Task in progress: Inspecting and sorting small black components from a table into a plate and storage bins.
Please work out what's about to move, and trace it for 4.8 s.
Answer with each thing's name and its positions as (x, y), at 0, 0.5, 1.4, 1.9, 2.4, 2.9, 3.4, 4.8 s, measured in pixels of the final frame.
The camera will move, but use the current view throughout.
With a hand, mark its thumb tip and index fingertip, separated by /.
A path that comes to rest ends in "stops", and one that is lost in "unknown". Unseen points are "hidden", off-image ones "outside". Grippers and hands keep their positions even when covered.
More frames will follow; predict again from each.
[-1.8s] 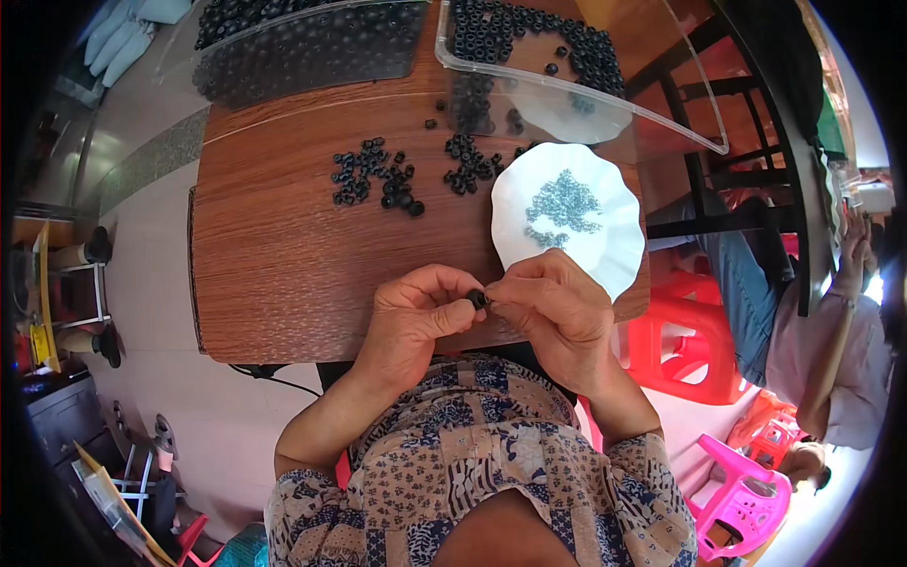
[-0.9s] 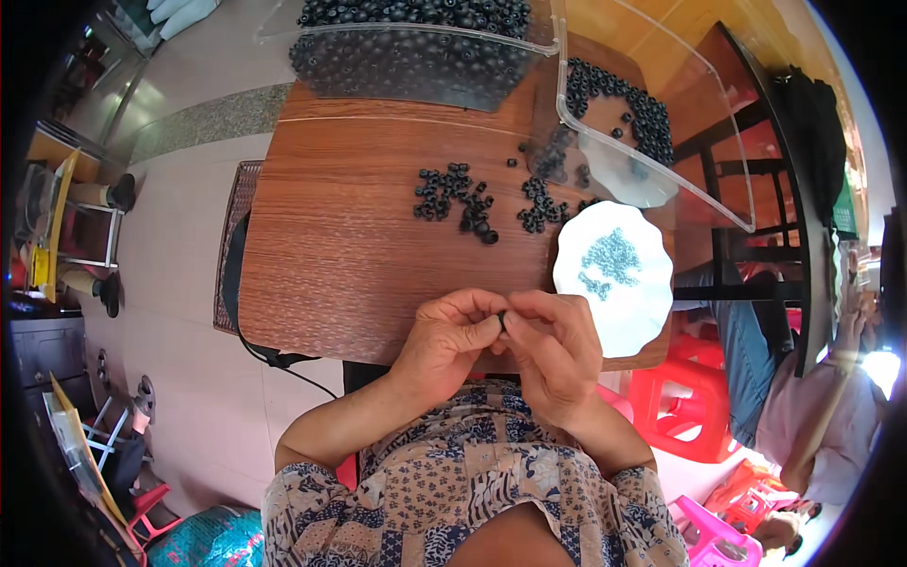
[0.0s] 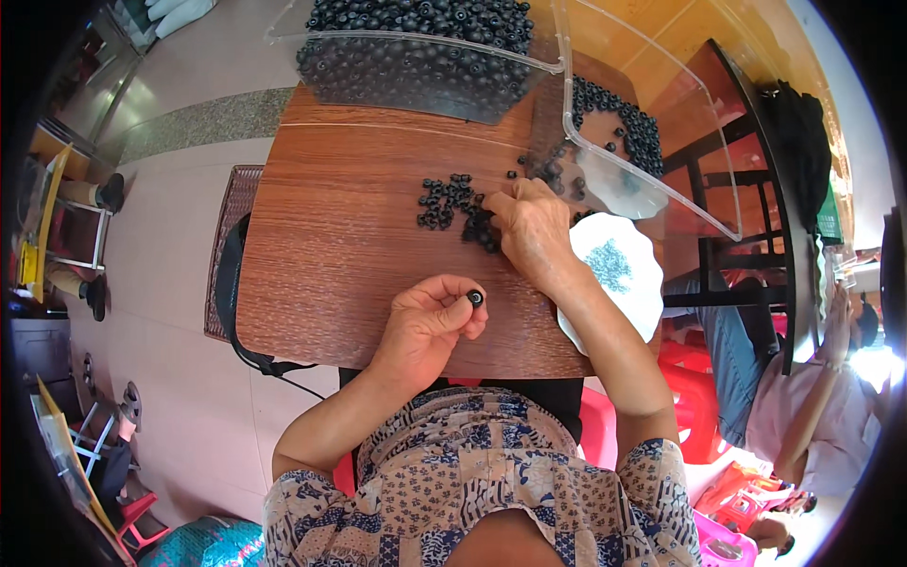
large black bead: (475, 298) (476, 298) (513, 315) (522, 317) (524, 318) (531, 319) hidden hidden
small black insert: hidden (501, 245) (532, 314) (532, 316) hidden hidden hidden hidden
left hand: (465, 298)/(474, 292) (465, 299)/(475, 292) (504, 323)/(509, 302) (517, 327)/(519, 305) (517, 325)/(520, 306) (523, 319)/(531, 310) (516, 303)/(525, 295) unknown
right hand: (500, 217)/(494, 204) (507, 253)/(510, 239) (532, 325)/(536, 306) (537, 326)/(537, 309) (530, 333)/(535, 305) (533, 325)/(548, 297) (523, 319)/(541, 288) (499, 359)/(493, 349)

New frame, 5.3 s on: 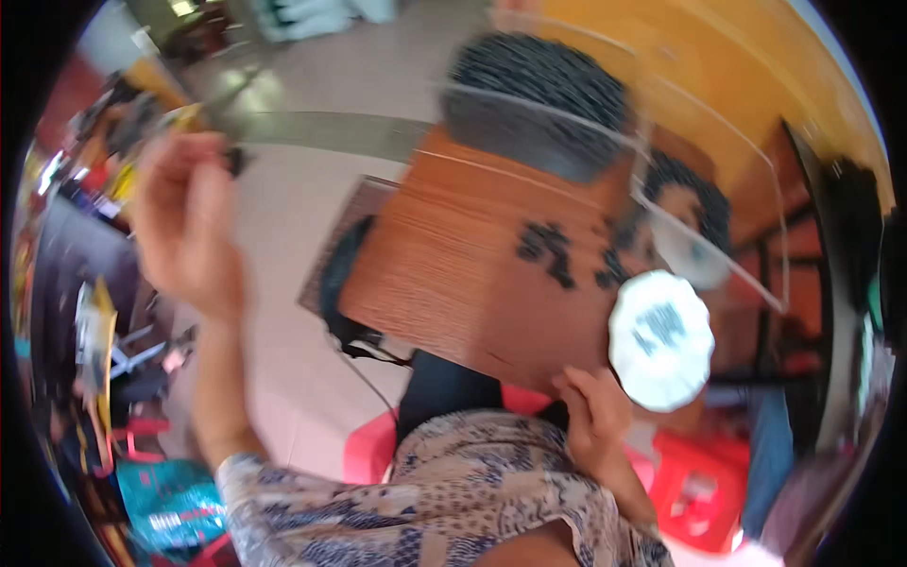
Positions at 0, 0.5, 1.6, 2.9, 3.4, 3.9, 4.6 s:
large black bead: (562, 268) (562, 268) (555, 313) (562, 335) (544, 331) (551, 339) (553, 338)
left hand: (195, 169)/(174, 131) (277, 140)/(275, 127) (543, 325)/(548, 302) (549, 337)/(560, 331) (532, 336)/(538, 330) (536, 342)/(537, 337) (533, 344)/(536, 338)
right hand: (571, 386)/(572, 371) (611, 380)/(619, 365) (596, 368)/(604, 351) (562, 351)/(569, 328) (673, 362)/(679, 349) (657, 367)/(661, 354) (683, 368)/(688, 353)

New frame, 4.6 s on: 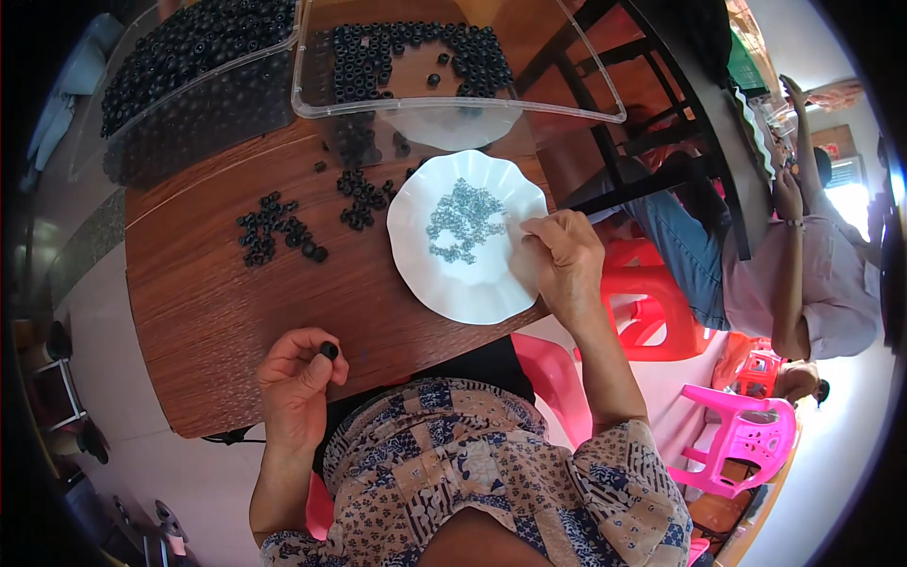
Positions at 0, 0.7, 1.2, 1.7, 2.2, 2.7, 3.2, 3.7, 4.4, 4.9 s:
large black bead: (329, 350) (327, 346) (365, 337) (382, 325) (375, 326) (333, 324) (314, 320) (322, 318) (332, 315) (360, 313)
left hand: (324, 357)/(328, 340) (322, 353)/(324, 337) (359, 341)/(362, 325) (375, 334)/(380, 311) (369, 333)/(376, 309) (327, 335)/(330, 313) (306, 330)/(310, 311) unknown
right hand: (527, 244)/(523, 227) (518, 241)/(508, 225) (515, 267)/(514, 258) (405, 330)/(391, 319) (395, 337)/(382, 328) (371, 243)/(357, 230) (323, 223)/(322, 213) (325, 228)/(317, 214) (354, 285)/(341, 271) (377, 320)/(364, 305)

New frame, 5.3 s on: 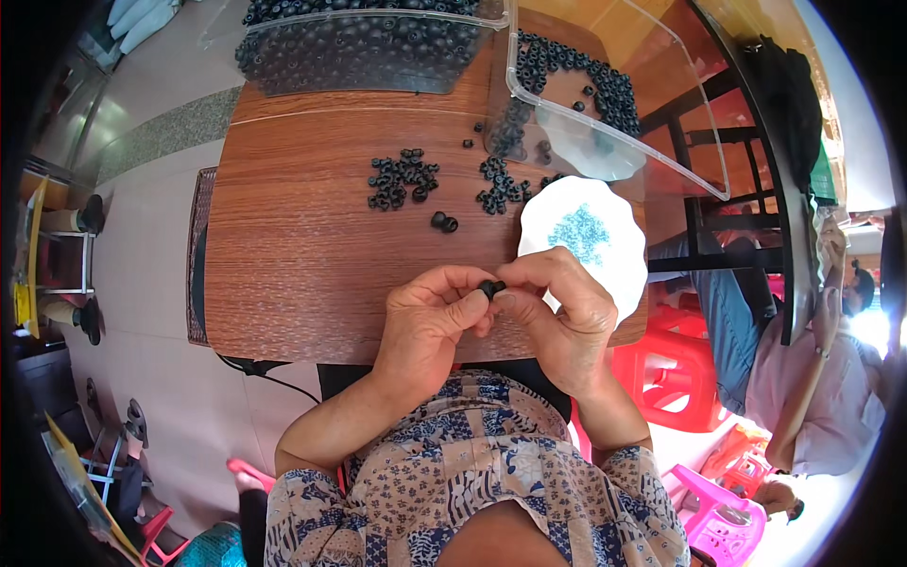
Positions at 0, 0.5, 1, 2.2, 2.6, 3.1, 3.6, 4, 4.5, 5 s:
large black bead: (438, 220) (438, 220) (438, 220) (438, 220) (443, 234) (450, 253) (479, 291) (486, 311) (507, 318) (504, 316)
left hand: (478, 295)/(487, 278) (482, 290)/(499, 280) (490, 290)/(500, 281) outside (426, 237)/(442, 212) (449, 267)/(448, 242) (465, 294)/(466, 270) (480, 319)/(480, 297) (500, 319)/(499, 310) (495, 318)/(497, 307)
right hand: (500, 300)/(503, 277) (502, 302)/(511, 277) (502, 306)/(511, 280) (538, 324)/(540, 306) (508, 337)/(510, 327) (498, 311)/(503, 291) (481, 304)/(493, 278) (492, 321)/(507, 302) (613, 276)/(620, 266) (594, 277)/(600, 265)

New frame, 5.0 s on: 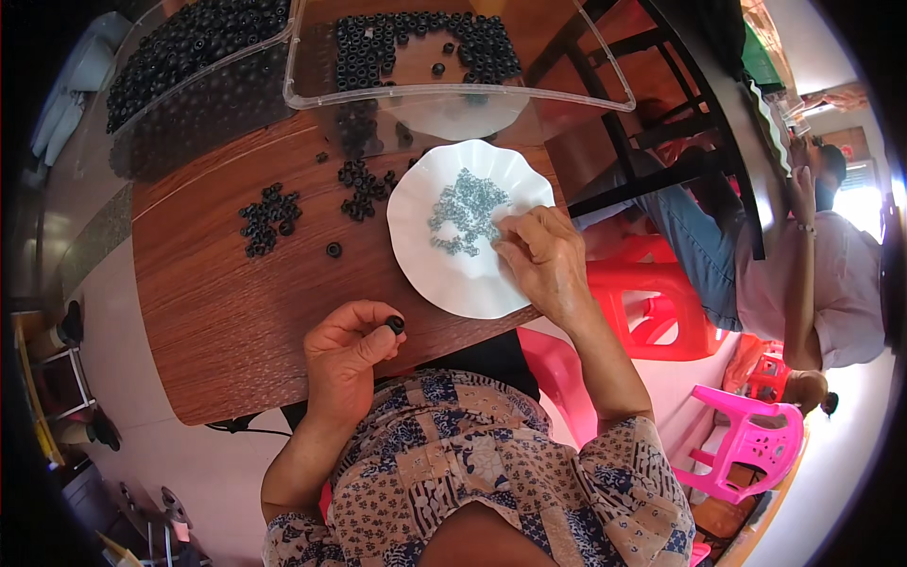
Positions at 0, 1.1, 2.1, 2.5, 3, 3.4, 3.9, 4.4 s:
large black bead: (394, 325) (399, 318) (311, 335) (298, 332) (297, 328) (311, 312) (338, 319) (351, 318)
small black insert: hidden hidden hidden hidden hidden (327, 286) (353, 312) (365, 315)
tiny metal spring: hidden (420, 315) (323, 330) (311, 327) (310, 323) hidden hidden hidden
left hand: (386, 330)/(392, 315) (401, 326)/(400, 307) (312, 334)/(330, 322) (299, 331)/(313, 321) (301, 330)/(311, 318) (315, 314)/(320, 300) (348, 322)/(348, 302) (356, 316)/(370, 300)
right hand: (507, 244)/(506, 230) (440, 321)/(438, 308) (336, 232)/(324, 221) (324, 204)/(312, 197) (330, 213)/(317, 203) (343, 288)/(331, 269) (369, 311)/(355, 297) (390, 309)/(367, 302)

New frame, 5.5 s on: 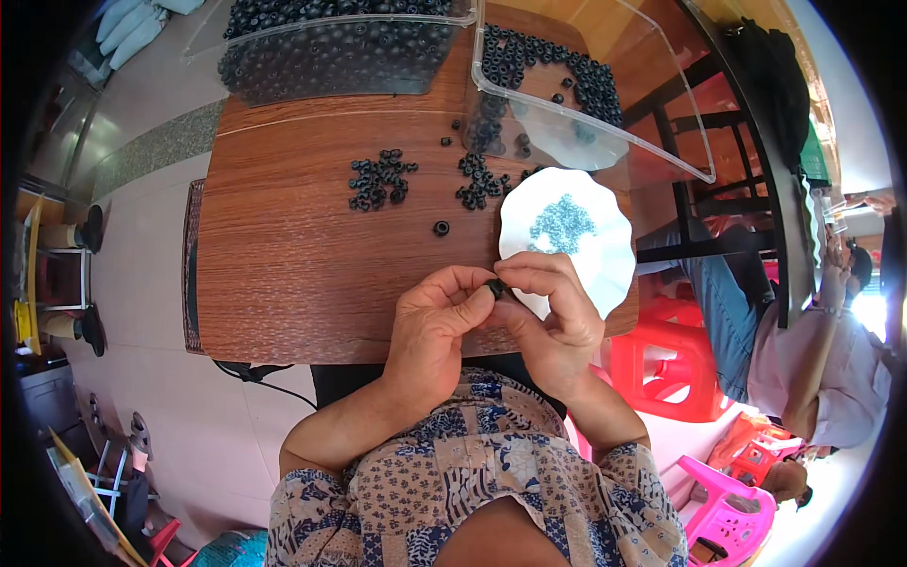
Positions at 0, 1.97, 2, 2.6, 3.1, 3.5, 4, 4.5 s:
large black bead: (441, 228) (441, 228) (441, 228) (441, 228) (441, 228) (461, 259) (489, 299) (495, 303)
left hand: (483, 288)/(495, 278) (482, 295)/(476, 260) (482, 296)/(476, 262) (378, 54)/(375, 35) (416, 124)/(429, 114) (434, 248)/(449, 231) (487, 286)/(486, 255) (481, 297)/(494, 286)
right hand: (497, 302)/(506, 276) (484, 306)/(499, 282) (484, 306)/(497, 282) (503, 306)/(509, 280) (503, 309)/(511, 284) (506, 321)/(510, 302) (499, 309)/(509, 273) (502, 312)/(516, 285)

